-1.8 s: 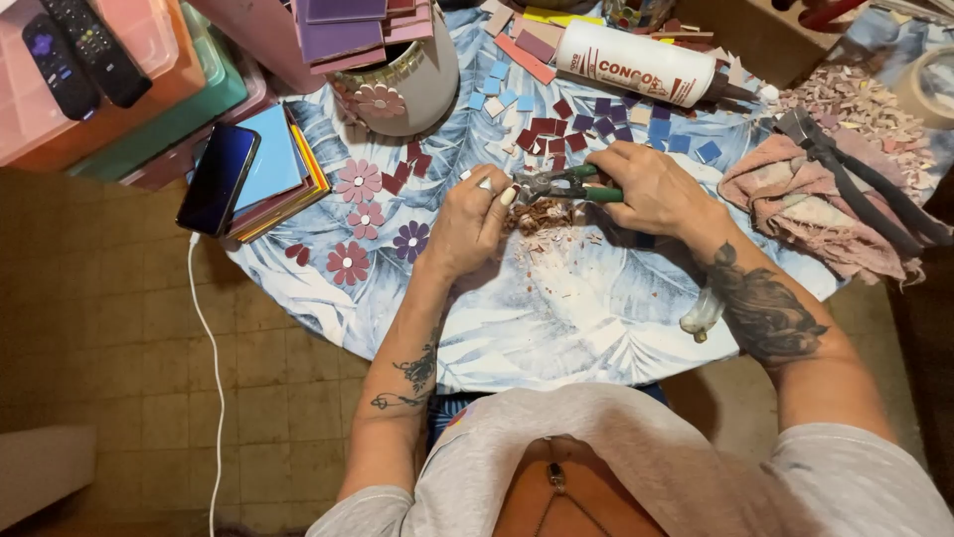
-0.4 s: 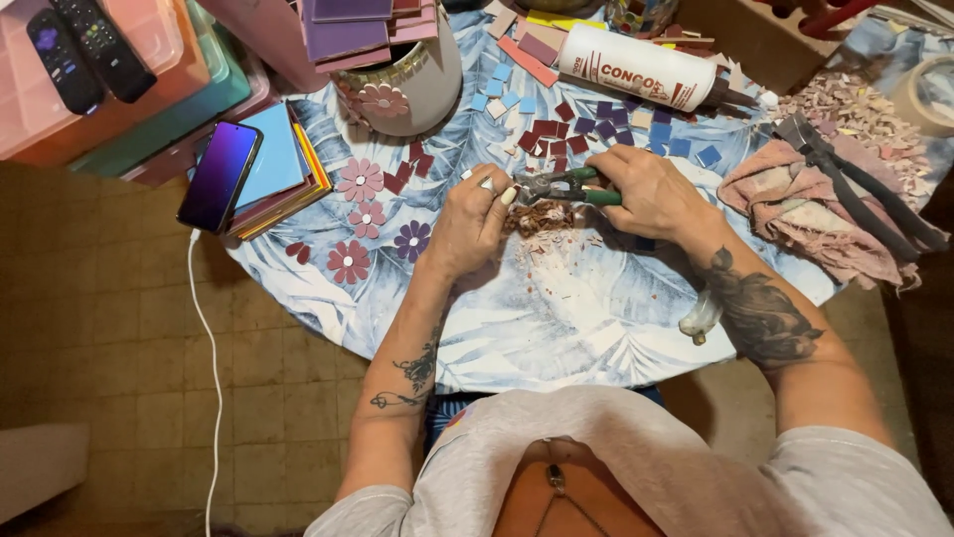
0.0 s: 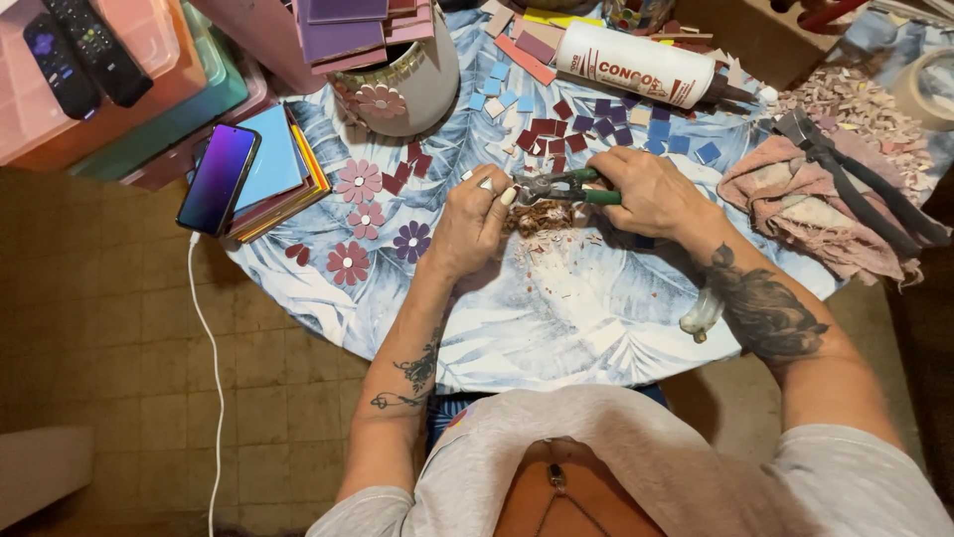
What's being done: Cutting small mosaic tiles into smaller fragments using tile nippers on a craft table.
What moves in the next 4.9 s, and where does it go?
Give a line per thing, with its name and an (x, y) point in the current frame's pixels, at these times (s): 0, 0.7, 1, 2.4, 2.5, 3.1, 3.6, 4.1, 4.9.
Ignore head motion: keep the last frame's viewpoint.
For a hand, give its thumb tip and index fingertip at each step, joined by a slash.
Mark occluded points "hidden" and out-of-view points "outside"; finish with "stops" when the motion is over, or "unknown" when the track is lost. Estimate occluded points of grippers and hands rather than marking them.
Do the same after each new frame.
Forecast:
green-handled tile nippers: (563, 186) (565, 187) (563, 186) (609, 127) (608, 132) (601, 153) (591, 194) (588, 194) (575, 174)
small maroon tile piece: hidden hidden hidden (498, 168) (500, 171) (526, 190) (526, 180) (529, 183) (519, 173)
left hand: (509, 190)/(510, 203) (503, 186)/(504, 205) (505, 186)/(505, 204) (495, 189)/(496, 148) (501, 191)/(503, 151) (515, 194)/(523, 162) (517, 190)/(519, 161) (522, 189)/(527, 172) (509, 180)/(518, 167)
right hand: (590, 191)/(593, 176) (583, 193)/(601, 182) (584, 195)/(590, 175) (598, 166)/(583, 167) (594, 157)/(577, 161) (576, 195)/(555, 177) (573, 220)/(562, 207) (579, 221)/(565, 216) (602, 184)/(599, 155)

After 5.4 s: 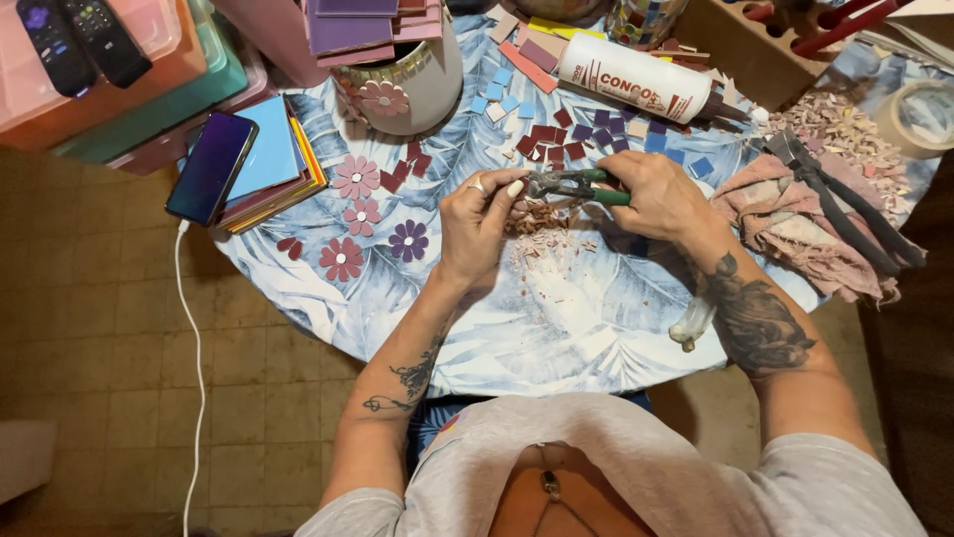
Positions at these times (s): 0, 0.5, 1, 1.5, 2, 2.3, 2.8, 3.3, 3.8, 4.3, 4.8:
left hand: (512, 186)/(523, 173) (502, 180)/(516, 190) (513, 190)/(519, 213) (512, 191)/(517, 216) (499, 184)/(504, 211) (502, 185)/(511, 209) (501, 186)/(511, 214) (500, 187)/(509, 213) (499, 190)/(511, 213) (496, 190)/(507, 214) (508, 188)/(509, 205)

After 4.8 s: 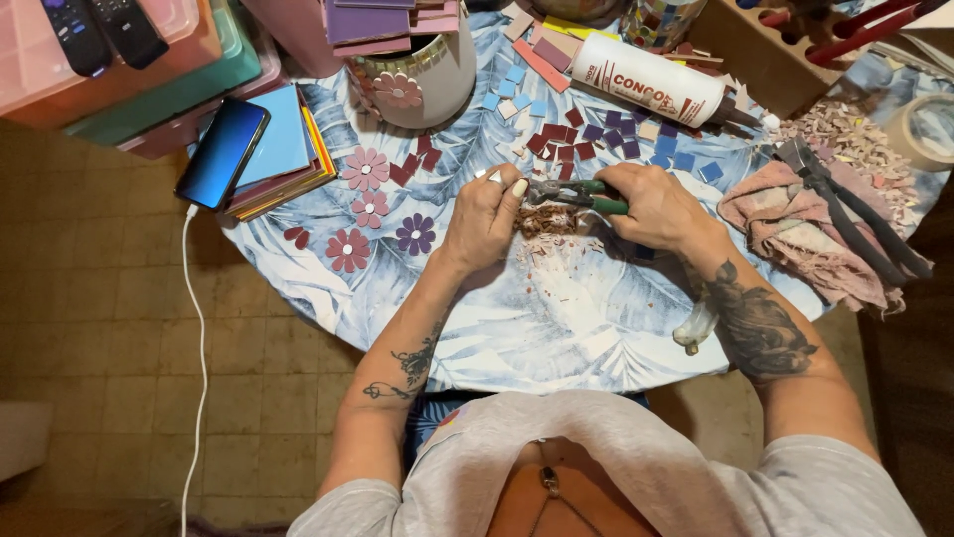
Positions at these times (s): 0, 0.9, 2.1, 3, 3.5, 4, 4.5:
green-handled tile nippers: (577, 194) (577, 193) (576, 194) (624, 160) (648, 172) (617, 170) (612, 157)
small maroon tile piece: (526, 186) (527, 186) (526, 186) hidden hidden (282, 232) (294, 233)
left hand: (519, 184)/(519, 202) (518, 183)/(520, 201) (517, 184)/(520, 208) (516, 184)/(504, 199) (319, 228)/(320, 218) (249, 222)/(250, 228) (222, 236)/(242, 240)
right hand: (598, 206)/(598, 190) (596, 204)/(596, 187) (597, 204)/(599, 194) (621, 184)/(620, 174) (639, 198)/(641, 197) (599, 195)/(605, 182) (591, 180)/(603, 174)

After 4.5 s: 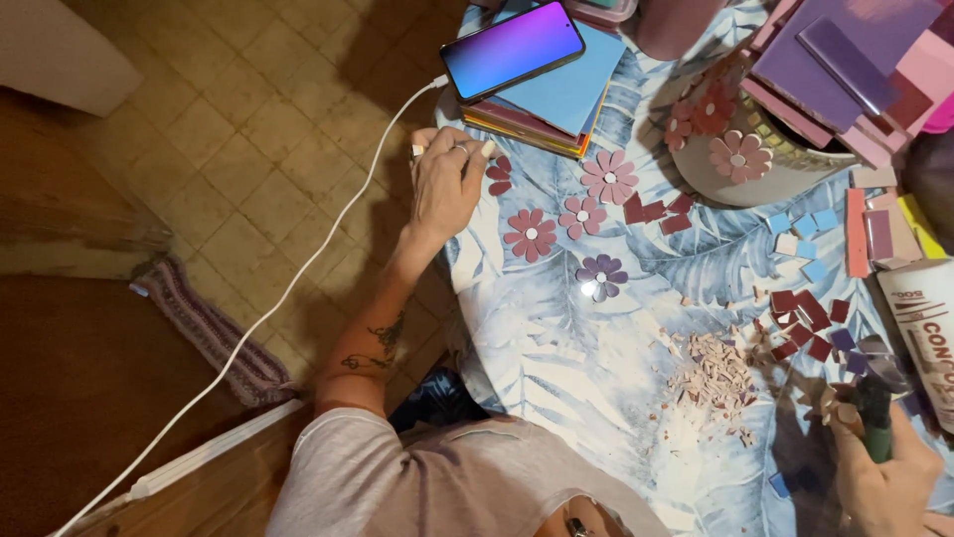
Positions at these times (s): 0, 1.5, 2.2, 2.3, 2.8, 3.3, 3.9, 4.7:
green-handled tile nippers: (876, 403) outside outside outside outside outside outside (932, 461)
small maroon tile piece: (634, 209) (634, 209) (634, 209) (634, 209) (676, 246) (724, 289) (755, 342) (813, 354)
left hand: (487, 148)/(486, 156) (726, 285)/(729, 287) (654, 243)/(673, 239) (649, 241)/(663, 242) (664, 253)/(693, 251) (743, 343)/(764, 306) (781, 394)/(814, 384) (835, 396)/(837, 387)
right hand: (835, 402)/(841, 399) (918, 402)/(895, 402) (936, 470)/(910, 456) (937, 475)/(916, 471) (918, 467)/(896, 472) (930, 466)/(918, 489) (925, 478)/(905, 479) (927, 504)/(926, 458)

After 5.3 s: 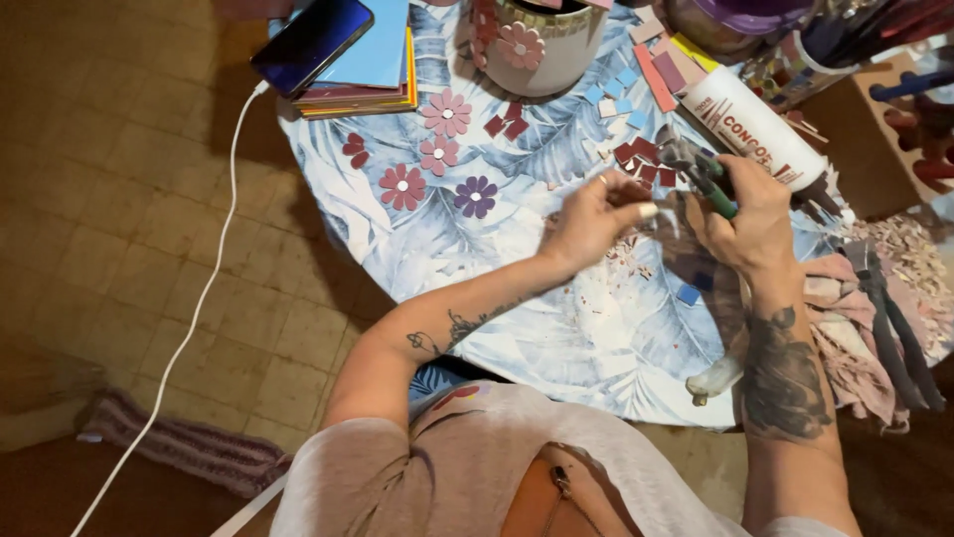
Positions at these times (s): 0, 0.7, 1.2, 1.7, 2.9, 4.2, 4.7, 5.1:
green-handled tile nippers: (699, 173) (693, 177) (693, 178) (662, 196) (654, 202) stops
small maroon tile piece: (639, 192) (637, 187) (628, 144) (693, 137) (711, 159) (740, 162) (758, 166) (738, 166)
left hand: (647, 211)/(645, 203) (645, 208)/(642, 199) (616, 162)/(621, 147) (618, 155)/(618, 135) (620, 170)/(624, 156) (621, 173)/(628, 161) stops
right hand: (699, 196)/(711, 167) (699, 195)/(701, 169) (701, 207)/(699, 194) (687, 228)/(692, 192) (677, 222)/(683, 206) (681, 235)/(685, 191) (677, 223)/(681, 196) (672, 229)/(679, 211)

